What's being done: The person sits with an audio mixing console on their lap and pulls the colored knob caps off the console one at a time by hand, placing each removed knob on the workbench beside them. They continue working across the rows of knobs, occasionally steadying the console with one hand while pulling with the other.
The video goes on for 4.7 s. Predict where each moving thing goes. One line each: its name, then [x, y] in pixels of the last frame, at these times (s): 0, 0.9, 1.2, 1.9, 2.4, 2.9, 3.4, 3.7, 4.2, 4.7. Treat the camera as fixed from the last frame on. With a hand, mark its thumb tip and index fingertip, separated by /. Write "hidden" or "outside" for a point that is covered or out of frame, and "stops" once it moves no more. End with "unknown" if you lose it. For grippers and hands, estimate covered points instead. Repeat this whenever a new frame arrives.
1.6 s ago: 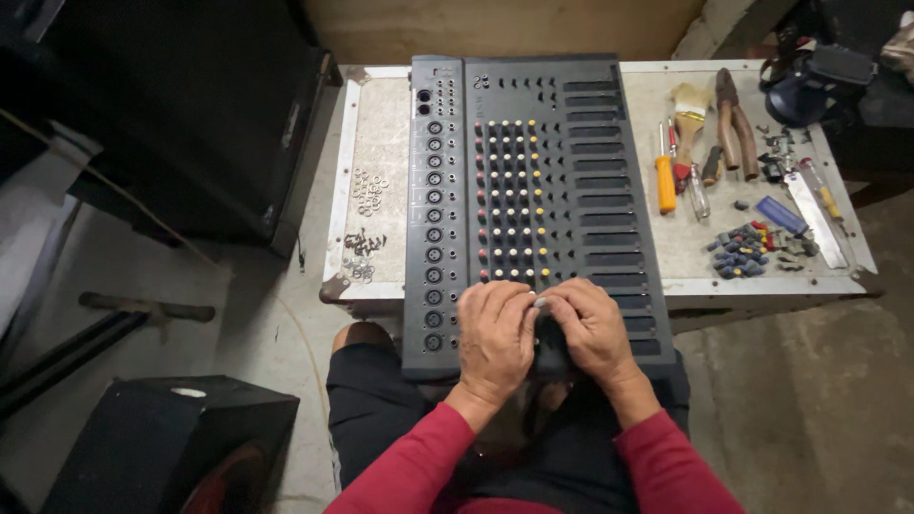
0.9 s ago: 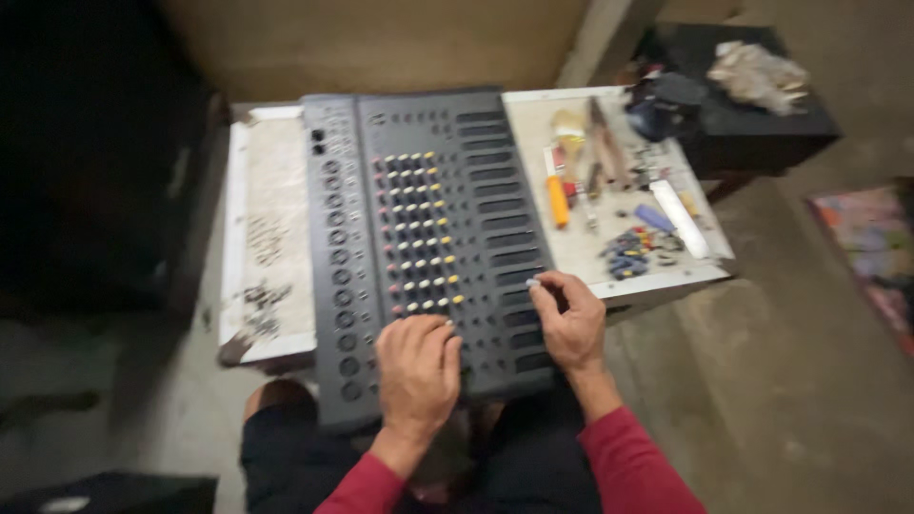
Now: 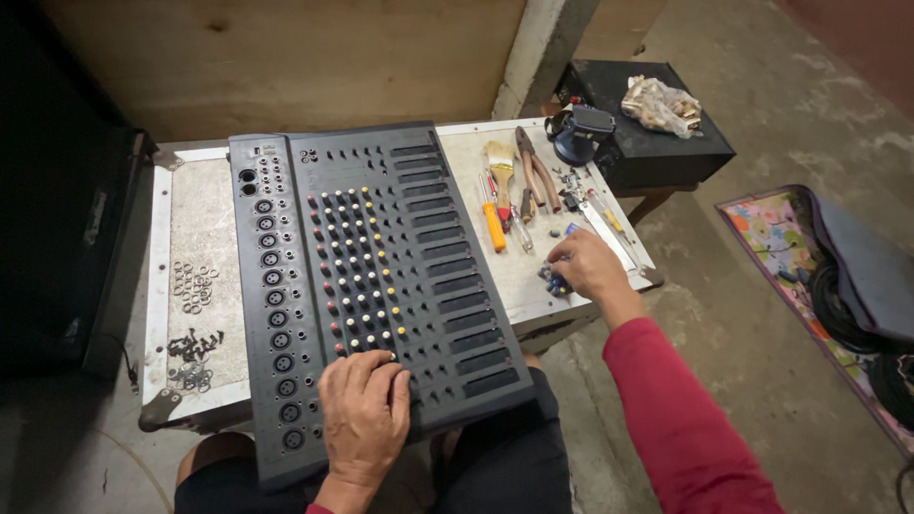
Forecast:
yellow-topped knob cap: [400, 331] [400, 331] [400, 331] [400, 330] [422, 310] [416, 322] [412, 326] [428, 311] [547, 260] hidden
left hand: [405, 374]/[396, 366] [405, 371]/[397, 365] [393, 358]/[385, 338] [388, 333]/[375, 318] [389, 334]/[376, 316] [406, 330]/[405, 316] [405, 331]/[403, 318] [410, 335]/[403, 318] stops
right hand: [554, 268]/[554, 262] [509, 278]/[510, 269] [443, 323]/[436, 316] [406, 334]/[405, 322] [427, 313]/[428, 301] [423, 322]/[422, 314] [422, 326]/[417, 314] [438, 311]/[438, 303] [552, 261]/[552, 253] [541, 277]/[546, 274]

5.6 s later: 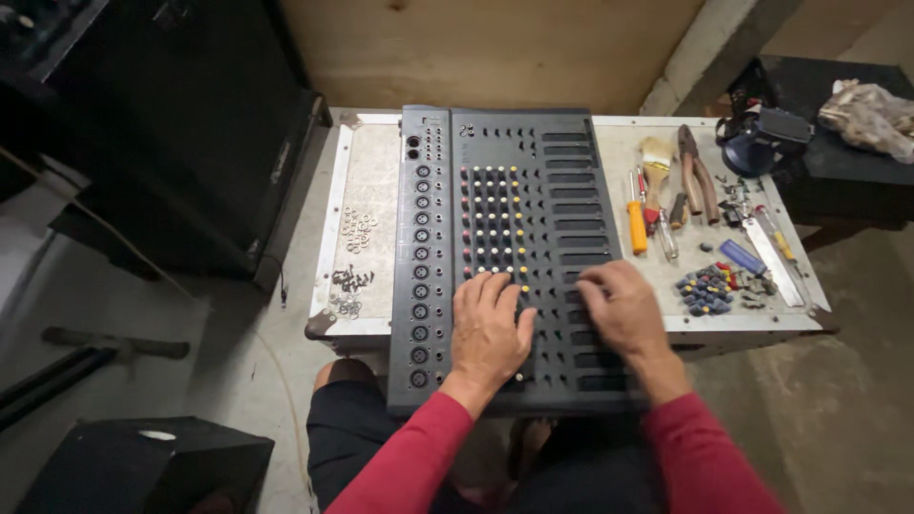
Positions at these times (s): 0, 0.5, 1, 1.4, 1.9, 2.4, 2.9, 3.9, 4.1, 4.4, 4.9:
yellow-topped knob cap: [524, 288] [523, 288] [551, 275] [540, 295] [530, 301] [531, 300] [529, 302] [566, 288] [677, 275] hidden hidden
left hand: [533, 311]/[516, 284] [526, 310]/[514, 288] [524, 308]/[511, 282] [527, 311]/[526, 289] [523, 307]/[525, 289] [529, 307]/[526, 291] [529, 306]/[527, 292] [528, 309]/[522, 304] stops
right hand: [584, 285]/[587, 279] [528, 296]/[525, 285] [551, 278]/[553, 268] [545, 300]/[548, 287] [537, 300]/[535, 296] [537, 299]/[534, 294] [536, 302]/[533, 294] [577, 295]/[579, 286] [678, 283]/[680, 273] [697, 272]/[696, 263] [692, 275]/[686, 266]

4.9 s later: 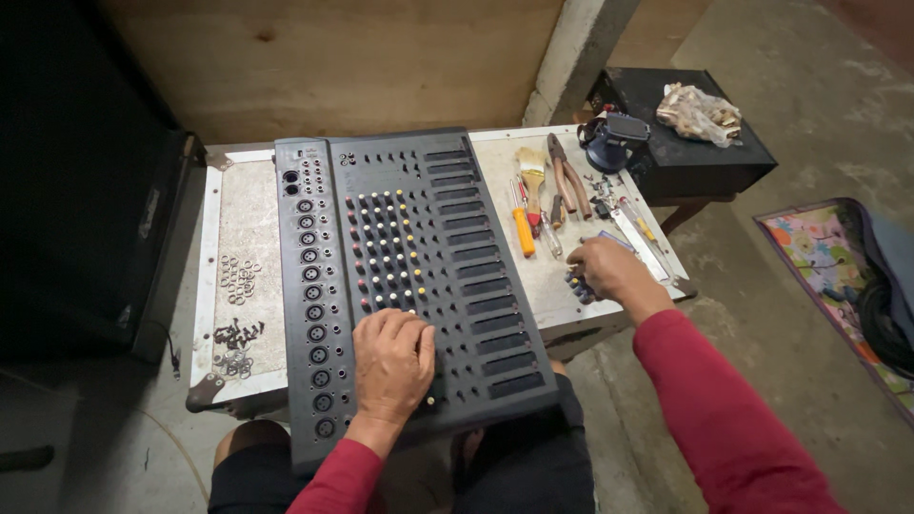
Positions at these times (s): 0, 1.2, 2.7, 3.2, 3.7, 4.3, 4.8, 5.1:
yellow-topped knob cap: [421, 291] [421, 288] [448, 284] [454, 278] [456, 284] stops
left hand: [431, 329]/[424, 328] [443, 330]/[408, 284] stops
right hand: [577, 266]/[570, 259] [427, 296]/[427, 286] [452, 294]/[457, 285] [461, 287]/[459, 274] [457, 289]/[461, 275] [453, 293]/[460, 280] stops

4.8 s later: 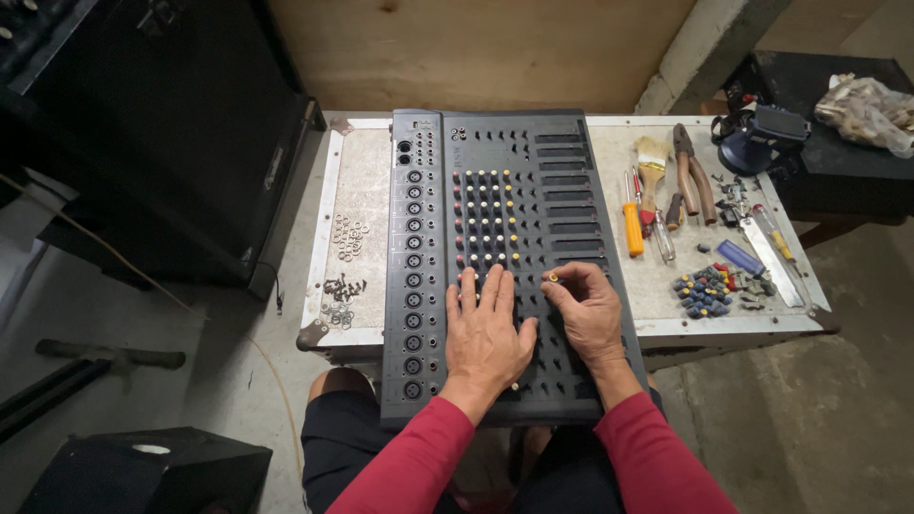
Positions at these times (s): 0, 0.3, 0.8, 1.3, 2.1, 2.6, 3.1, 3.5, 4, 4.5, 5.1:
yellow-topped knob cap: [553, 276] [549, 278] [549, 281] [549, 281] [645, 263] hidden hidden hidden hidden hidden hidden
yellow-topped knob cap: [516, 257] [516, 257] [516, 257] [516, 257] [516, 257] [516, 257] [516, 257] [516, 257] [512, 256] [511, 256] [526, 241]
right hand: [546, 286]/[555, 272] [544, 287]/[553, 273] [543, 289]/[552, 275] [544, 290]/[553, 277] [649, 270]/[649, 260] [678, 291]/[679, 285] [674, 296]/[675, 286] [557, 268]/[560, 256] [515, 260]/[516, 253] [516, 260]/[514, 255] [528, 243]/[527, 233]

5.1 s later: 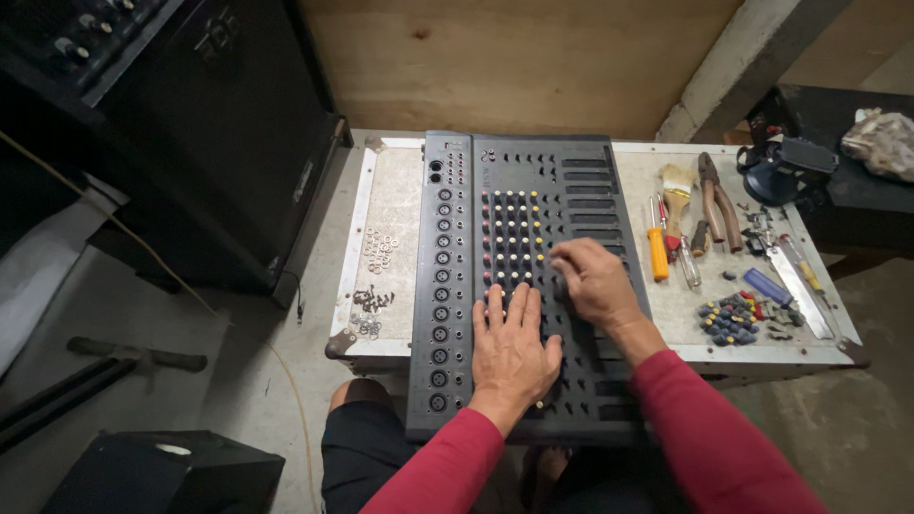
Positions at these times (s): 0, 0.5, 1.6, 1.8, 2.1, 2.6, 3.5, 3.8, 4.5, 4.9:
yellow-topped knob cap: [556, 263] [562, 292] [562, 291] [556, 292] [558, 295] [556, 294] [556, 294] [556, 295] [638, 275] hidden
left hand: [555, 340]/[531, 288] [555, 341]/[530, 290] [553, 342]/[529, 292] [554, 343]/[534, 291] [555, 343]/[540, 290] [557, 344]/[539, 291] [558, 345]/[537, 288] [557, 344]/[537, 287] [553, 345]/[539, 308] [553, 345]/[537, 309]
right hand: [556, 264]/[556, 255] [561, 294]/[574, 287] [554, 300]/[564, 286] [552, 300]/[561, 288] [551, 301]/[560, 291] [550, 300]/[562, 290] [551, 302]/[562, 292] [551, 302]/[562, 293] [640, 283]/[642, 275] [716, 293]/[714, 286]

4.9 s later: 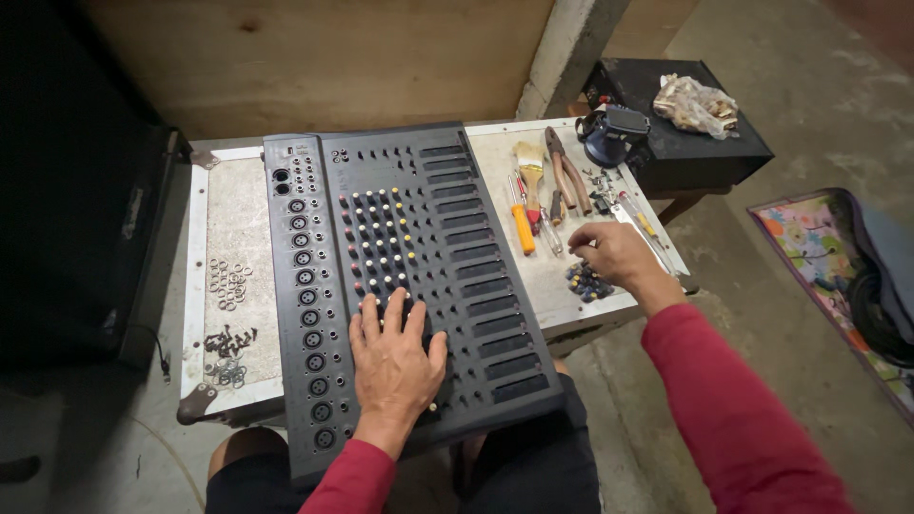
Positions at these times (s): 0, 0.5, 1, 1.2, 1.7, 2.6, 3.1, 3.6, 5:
yellow-topped knob cap: [410, 256] [410, 256] [410, 256] [410, 256] [411, 251] [410, 253] [411, 250] [443, 253] [438, 259]
left hand: [440, 336]/[418, 304] [440, 337]/[417, 306] [440, 331]/[411, 291] [441, 330]/[402, 285] stops
right hand: [576, 250]/[573, 243] [575, 261]/[566, 254] [499, 248]/[497, 241] [458, 256]/[449, 250] [416, 257]/[416, 247] [412, 257]/[417, 252] [413, 247]/[415, 243] [445, 257]/[452, 253] [436, 267]/[443, 255]

